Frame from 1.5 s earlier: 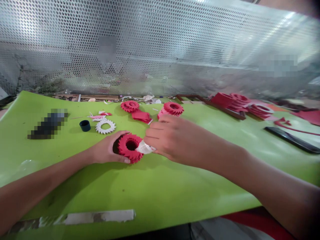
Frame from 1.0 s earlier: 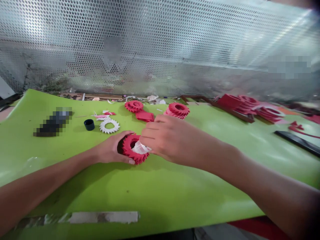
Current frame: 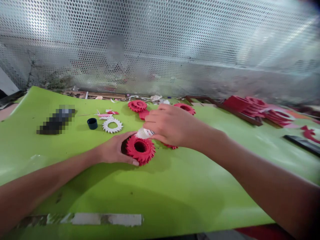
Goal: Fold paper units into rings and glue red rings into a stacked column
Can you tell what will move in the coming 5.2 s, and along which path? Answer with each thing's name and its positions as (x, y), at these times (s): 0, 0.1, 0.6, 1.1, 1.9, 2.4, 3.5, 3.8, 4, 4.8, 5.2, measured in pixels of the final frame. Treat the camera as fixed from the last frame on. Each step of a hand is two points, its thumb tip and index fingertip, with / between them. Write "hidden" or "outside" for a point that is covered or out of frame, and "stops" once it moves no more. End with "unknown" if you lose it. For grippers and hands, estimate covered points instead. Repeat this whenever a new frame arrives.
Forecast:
clear glue bottle: (149, 132) (155, 127) (228, 122) (230, 125) stops
red serrated paper ring: (170, 144) (170, 144) (170, 144) (170, 144) (174, 131) (146, 138) (144, 141) (144, 142) (144, 143) (146, 145) (146, 145)
left hand: (139, 166)/(140, 135) (139, 166)/(139, 133) (136, 166)/(136, 133) (137, 166)/(135, 133) (138, 167)/(136, 133) (139, 167)/(135, 128) (136, 165)/(138, 133) (136, 166)/(138, 135) (135, 167)/(139, 135) (134, 169)/(140, 135) (132, 169)/(140, 135)
right hand: (149, 128)/(153, 133) (159, 124)/(156, 128) (223, 120)/(228, 116) (229, 121)/(242, 119) (175, 144)/(172, 139) (151, 158)/(147, 150) (150, 158)/(145, 155) (149, 160)/(146, 156) (151, 162)/(146, 154) (154, 164)/(142, 137) (153, 165)/(142, 137)

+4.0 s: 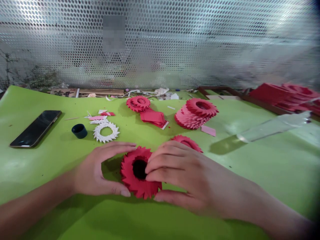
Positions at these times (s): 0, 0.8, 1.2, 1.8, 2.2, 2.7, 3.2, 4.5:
red serrated paper ring: (142, 171) (144, 174) (144, 174) (143, 176) (145, 185) (144, 184) (141, 176) (141, 174)
left hand: (131, 200)/(138, 148) (129, 200)/(139, 148) (126, 200)/(138, 149) (132, 215)/(137, 145) (134, 220)/(143, 154) (129, 217)/(138, 152) (129, 215)/(134, 146) (141, 207)/(139, 149)
right hand: (153, 198)/(147, 180) (159, 196)/(142, 148) (157, 198)/(142, 149) (158, 205)/(144, 152) (159, 225)/(145, 165) (158, 218)/(143, 161) (155, 205)/(142, 149) (144, 212)/(135, 146)

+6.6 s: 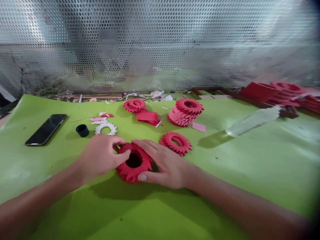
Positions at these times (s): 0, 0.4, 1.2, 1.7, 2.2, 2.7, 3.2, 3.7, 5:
clear glue bottle: (253, 121) (253, 121) (253, 121) (253, 121) (247, 120) (251, 120) (249, 120) (267, 111) (153, 128)
left hand: (131, 150)/(126, 151) (137, 169)/(133, 139) (132, 194)/(148, 166) (132, 192)/(149, 165) (129, 186)/(124, 131) (130, 179)/(125, 134) (124, 162)/(124, 130) (118, 141)/(126, 130) unknown
right hand: (135, 181)/(131, 142) (135, 182)/(129, 142) (134, 185)/(131, 149) (303, 102)/(305, 70) (228, 124)/(243, 126) (231, 125)/(240, 128) (228, 125)/(247, 123) (245, 112)/(257, 117) (155, 133)/(148, 121)

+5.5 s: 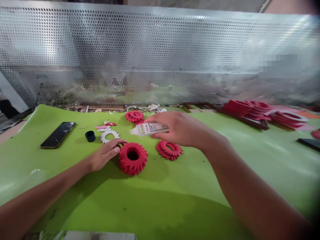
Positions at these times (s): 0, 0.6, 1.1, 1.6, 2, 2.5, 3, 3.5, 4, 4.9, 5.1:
clear glue bottle: (151, 129) (147, 135) (147, 136) (146, 137) (147, 138) (147, 138) (150, 138) (153, 139) (155, 139) (159, 145) (159, 147)
left hand: (119, 147)/(125, 143) (116, 138)/(124, 146) (126, 166)/(129, 142) stops
right hand: (153, 135)/(145, 125) (151, 137)/(143, 129) (150, 138)/(143, 132) (150, 137)/(142, 133) (152, 136)/(142, 134) (153, 136)/(142, 134) (155, 135)/(145, 136) (159, 135)/(147, 137) (163, 136)/(152, 140) (167, 141)/(156, 145) (164, 143)/(155, 147)

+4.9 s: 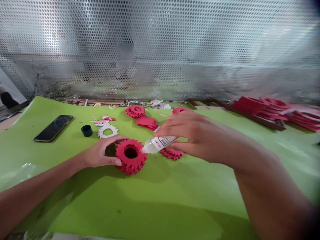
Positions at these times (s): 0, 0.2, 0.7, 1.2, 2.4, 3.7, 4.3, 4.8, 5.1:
clear glue bottle: (161, 143) (161, 145) (154, 149) (147, 150) (139, 141) (246, 79) (224, 114) (220, 115) (220, 115)
right hand: (170, 138)/(157, 142) (167, 140)/(156, 144) (160, 145)/(151, 148) (154, 147)/(143, 145) (146, 139)/(136, 138) (227, 87)/(240, 78) (214, 116)/(223, 116) (183, 118)/(185, 115) (171, 155)/(163, 131)

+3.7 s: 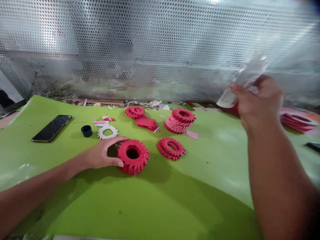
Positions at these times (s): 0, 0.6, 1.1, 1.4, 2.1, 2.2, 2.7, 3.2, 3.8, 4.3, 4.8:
clear glue bottle: (242, 82) (221, 116) (218, 116) stops
red serrated paper ring: (171, 147) (171, 147) (171, 147) (171, 147) (171, 139) (169, 135) (134, 134) (125, 133) (114, 139) hidden (132, 139)
left hand: (126, 165)/(129, 141) (126, 166)/(130, 141) (126, 166)/(130, 141) (126, 166)/(130, 141) (126, 165)/(130, 141) (126, 165)/(130, 141) (119, 137)/(125, 141) (119, 134)/(115, 149) (135, 165)/(125, 119) (125, 162)/(116, 116) (125, 160)/(126, 137)
right hand: (224, 89)/(236, 81) (211, 117)/(220, 118) (182, 119)/(184, 116) (170, 155)/(162, 132) (171, 147)/(162, 128) (169, 144)/(161, 124) (140, 151)/(126, 119) (141, 126)/(143, 139) (133, 133)/(132, 142) (141, 124)/(142, 132) (139, 140)/(147, 144)

